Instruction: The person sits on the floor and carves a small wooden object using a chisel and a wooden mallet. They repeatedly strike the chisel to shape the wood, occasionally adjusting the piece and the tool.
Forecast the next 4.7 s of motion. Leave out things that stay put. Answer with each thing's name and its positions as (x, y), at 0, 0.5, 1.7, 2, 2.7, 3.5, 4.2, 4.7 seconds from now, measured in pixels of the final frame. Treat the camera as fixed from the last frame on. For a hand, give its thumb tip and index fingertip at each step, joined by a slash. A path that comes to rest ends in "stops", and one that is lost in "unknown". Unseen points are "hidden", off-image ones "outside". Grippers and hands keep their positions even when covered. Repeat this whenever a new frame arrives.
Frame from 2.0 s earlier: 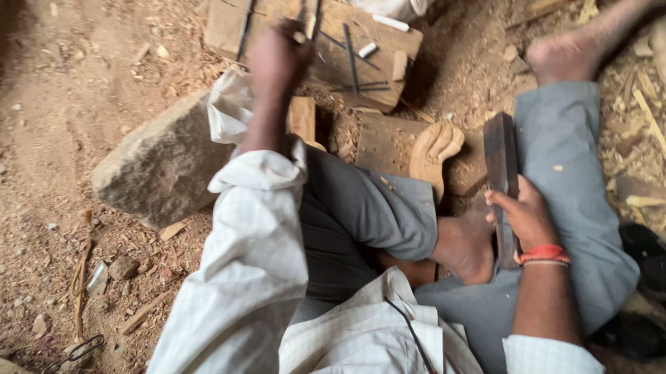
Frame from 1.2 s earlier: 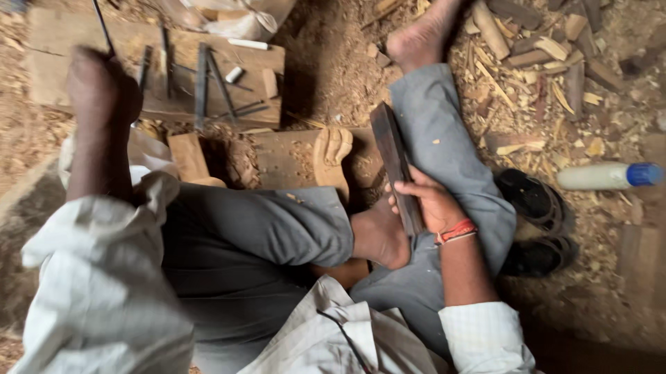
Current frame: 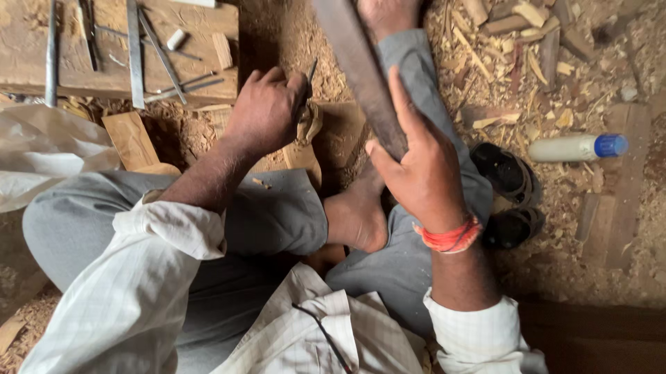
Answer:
dark wooden mallet: (362, 78) (353, 70) (322, 91) (329, 96) (371, 105) (382, 145) (371, 147) (364, 143)
thin dark chisel: (311, 75) (309, 82) (305, 96) (307, 96) (303, 88) (206, 88) outside outside
wide flat steel chisel: (135, 52) (135, 52) (135, 52) (135, 52) (135, 52) (135, 52) (135, 52) (134, 38)
left hand: (293, 114)/(290, 96) (291, 114)/(291, 96) (292, 111)/(290, 97) (291, 118)/(292, 107) (297, 117)/(289, 102) (208, 95)/(199, 73) outside (126, 59)/(117, 64)
right hand: (369, 145)/(396, 71) (368, 142)/(391, 63) (347, 154)/(359, 96) (348, 153)/(365, 99) (362, 139)/(388, 90) (375, 182)/(380, 144) (372, 169)/(374, 169) (366, 167)/(366, 164)

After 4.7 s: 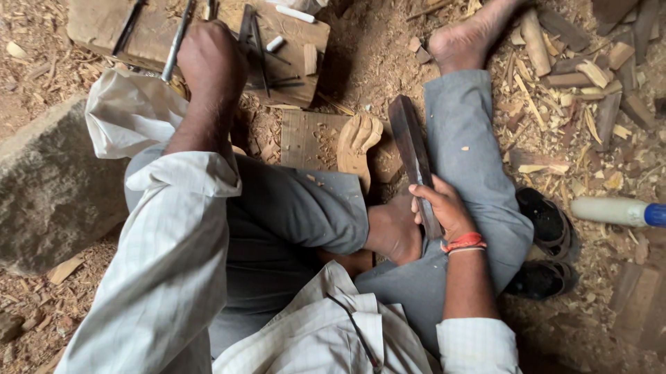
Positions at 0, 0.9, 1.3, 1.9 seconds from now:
dark wooden mallet: (415, 164) (420, 161) (426, 164) (490, 142)
wide flat steel chisel: (245, 27) (354, 105) (404, 141) (398, 128)
left hand: (231, 43)/(223, 45) (391, 109)/(389, 99) (441, 147)/(431, 137) (428, 122)/(423, 129)
right hand: (412, 186)/(411, 184) (417, 186)/(415, 179) (424, 189)/(420, 173) (445, 180)/(476, 158)

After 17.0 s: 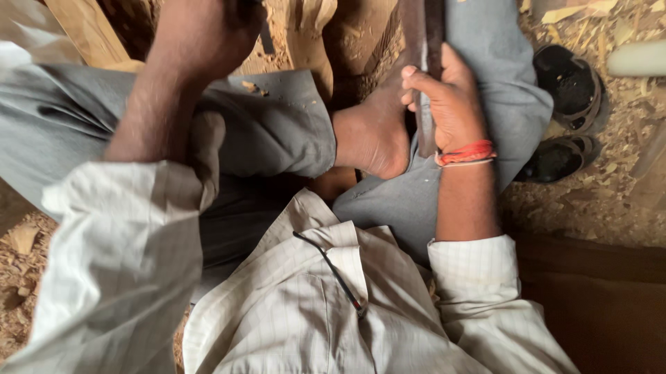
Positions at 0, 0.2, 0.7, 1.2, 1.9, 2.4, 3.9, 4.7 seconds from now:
dark wooden mallet: (424, 57) (408, 49) (586, 97) hidden hidden hidden hidden (644, 185)
carved wooden piece: (309, 39) (309, 39) (309, 39) (309, 39) outside outside outside outside
wide flat steel chisel: hidden (235, 21) (197, 3) (278, 24) outside outside (166, 12) (307, 103)
right hand: (404, 74)/(411, 52) (394, 73)/(397, 57) (530, 131)/(537, 125) (507, 91)/(487, 79) outside outside outside (566, 201)/(571, 196)

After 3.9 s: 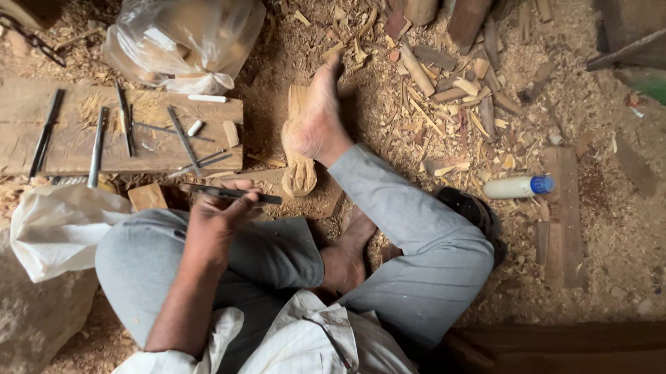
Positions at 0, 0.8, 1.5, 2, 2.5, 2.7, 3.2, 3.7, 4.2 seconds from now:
dark wooden mallet: hidden (535, 271) (371, 251) (344, 276) (354, 243) (358, 244) (361, 255) (360, 250) (357, 257)
wide flat steel chisel: (231, 193) (301, 233) (315, 201) (315, 202) (314, 201) (313, 199) (318, 208) (313, 198) (313, 197)
left hand: (248, 198)/(246, 189) (295, 244)/(309, 227) (311, 231)/(312, 216) (311, 225)/(320, 216) (307, 223)/(319, 214) (306, 224)/(317, 215) (309, 222)/(324, 210) (309, 223)/(322, 214) (308, 220)/(319, 214)
right hand: (327, 62)/(311, 74) (493, 289)/(497, 286) (399, 238)/(413, 222) (375, 242)/(374, 232) (380, 236)/(380, 227) (382, 232)/(384, 227) (387, 238)/(388, 226) (388, 231)/(386, 220) (379, 231)/(385, 225)

